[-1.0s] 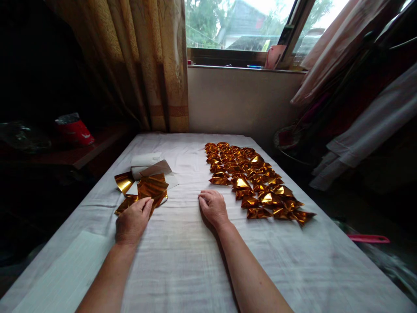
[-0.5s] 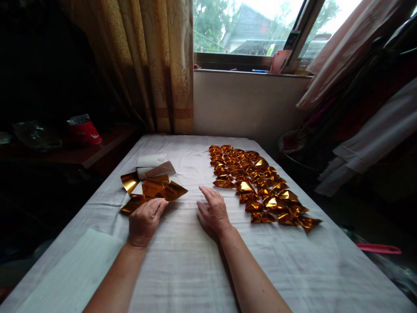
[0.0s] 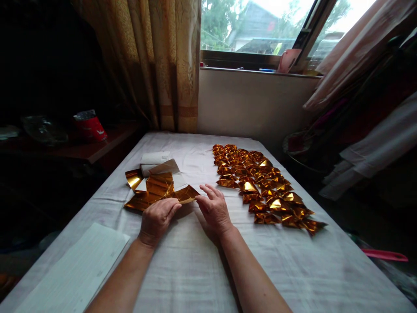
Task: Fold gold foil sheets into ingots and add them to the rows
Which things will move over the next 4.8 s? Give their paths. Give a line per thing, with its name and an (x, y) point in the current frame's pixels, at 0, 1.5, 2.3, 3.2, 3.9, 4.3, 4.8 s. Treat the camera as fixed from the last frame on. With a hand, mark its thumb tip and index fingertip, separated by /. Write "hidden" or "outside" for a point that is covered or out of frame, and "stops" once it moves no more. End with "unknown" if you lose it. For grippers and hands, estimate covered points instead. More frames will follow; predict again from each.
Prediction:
gold foil sheet with white back: (183, 196) (194, 204) (195, 202) (193, 202) (195, 202) (195, 204) (193, 206)
left hand: (179, 206)/(178, 202) (191, 217)/(199, 215) (197, 224)/(201, 210) (199, 228)/(202, 212) (198, 228)/(201, 214) (191, 226)/(196, 217) (183, 224)/(188, 220)
right hand: (198, 199)/(195, 199) (212, 208)/(206, 205) (205, 201)/(205, 200) (204, 204)/(206, 204) (205, 208)/(207, 204) (213, 208)/(209, 204) (215, 207)/(209, 201)

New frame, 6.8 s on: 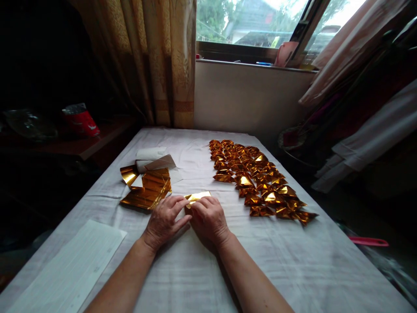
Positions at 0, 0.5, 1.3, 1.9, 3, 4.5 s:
left hand: (189, 214)/(188, 203) (187, 211)/(185, 212) (187, 209)/(183, 214) (189, 209)/(190, 208) (189, 219)/(193, 214) (193, 210)/(192, 211)
right hand: (192, 208)/(191, 210) (200, 210)/(200, 211) (208, 205)/(212, 210) (209, 204)/(211, 206) (211, 203)/(210, 205) (211, 200)/(207, 197)

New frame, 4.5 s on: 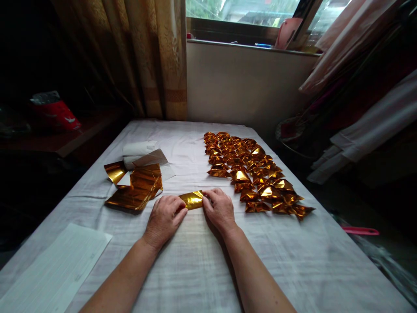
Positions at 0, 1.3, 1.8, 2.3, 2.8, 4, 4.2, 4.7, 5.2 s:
gold foil sheet with white back: (192, 200) (196, 181) (188, 181) (185, 193) (184, 205) stops
left hand: (185, 209)/(184, 209) (192, 211)/(194, 198) (193, 211)/(189, 195) (175, 201)/(178, 192) (165, 205)/(180, 194) (180, 215)/(177, 217) (178, 214)/(177, 207) (196, 229)/(197, 216) (192, 230)/(195, 216)
right hand: (204, 197)/(201, 194) (208, 192)/(205, 189) (196, 201)/(188, 195) (196, 202)/(191, 191) (200, 201)/(192, 197) (202, 210)/(201, 211) (201, 210)/(202, 211) (202, 210)/(202, 199) (202, 209)/(201, 198)

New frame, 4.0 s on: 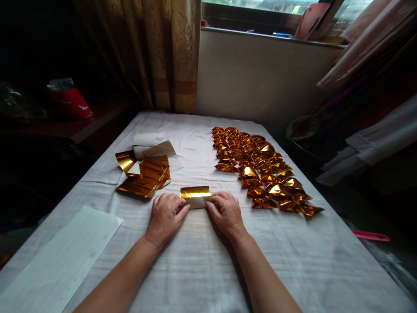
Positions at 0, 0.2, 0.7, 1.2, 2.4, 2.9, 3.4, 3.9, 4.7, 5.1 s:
gold foil sheet with white back: (195, 197) (194, 198) (195, 195) (194, 195) (194, 197) (195, 197) (196, 198) (197, 200) (197, 201) (204, 200)
left hand: (187, 205)/(184, 207) (185, 204)/(184, 197) (203, 220)/(204, 207) (199, 220)/(201, 207) (180, 220)/(186, 209) (179, 221)/(185, 208) (178, 220)/(184, 209) (178, 220)/(185, 208) (177, 220)/(184, 206) (174, 218)/(178, 199)
right hand: (208, 202)/(207, 203) (208, 202)/(209, 203) (208, 202)/(209, 191) (209, 201)/(208, 190) (199, 222)/(198, 203) (209, 207)/(208, 195) (211, 208)/(210, 199) (210, 211)/(210, 207) (210, 212)/(208, 211) (219, 196)/(215, 195)

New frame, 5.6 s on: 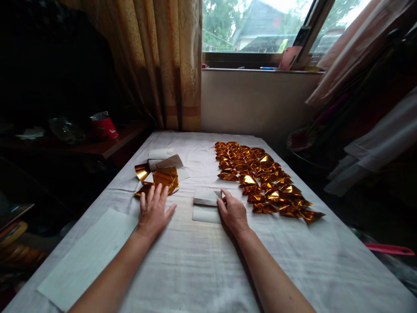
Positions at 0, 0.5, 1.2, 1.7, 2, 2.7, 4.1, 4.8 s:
stack of gold foil sheets: (162, 181) (163, 183) (167, 179) (161, 173) (165, 171) (173, 167) (162, 185) (162, 185)
left hand: (173, 205)/(168, 190) (158, 199)/(163, 191) (179, 192)/(173, 190) (160, 176)/(160, 176) unknown
right hand: (220, 199)/(220, 190) (220, 201)/(218, 193) (219, 201)/(217, 194) (219, 201)/(217, 194) (219, 201)/(217, 194) (219, 201)/(217, 195) (222, 199)/(220, 190) (219, 217)/(215, 212)

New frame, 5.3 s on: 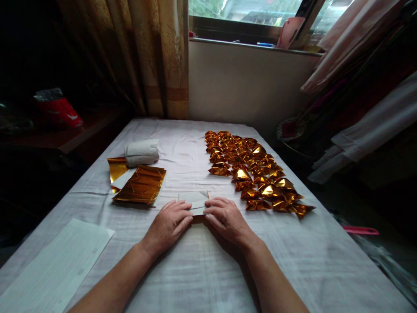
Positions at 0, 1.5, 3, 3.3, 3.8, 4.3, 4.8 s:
left hand: (191, 218)/(195, 217) (189, 214)/(193, 209) (180, 232)/(187, 213) (184, 214)/(184, 213) (183, 211)/(182, 201) (181, 209)/(177, 188) (178, 208)/(180, 193)
right hand: (206, 215)/(201, 215) (203, 206)/(199, 202) (201, 228)/(204, 206) (210, 211)/(209, 199) (208, 206)/(205, 202) (210, 202)/(206, 204) (211, 202)/(208, 202)

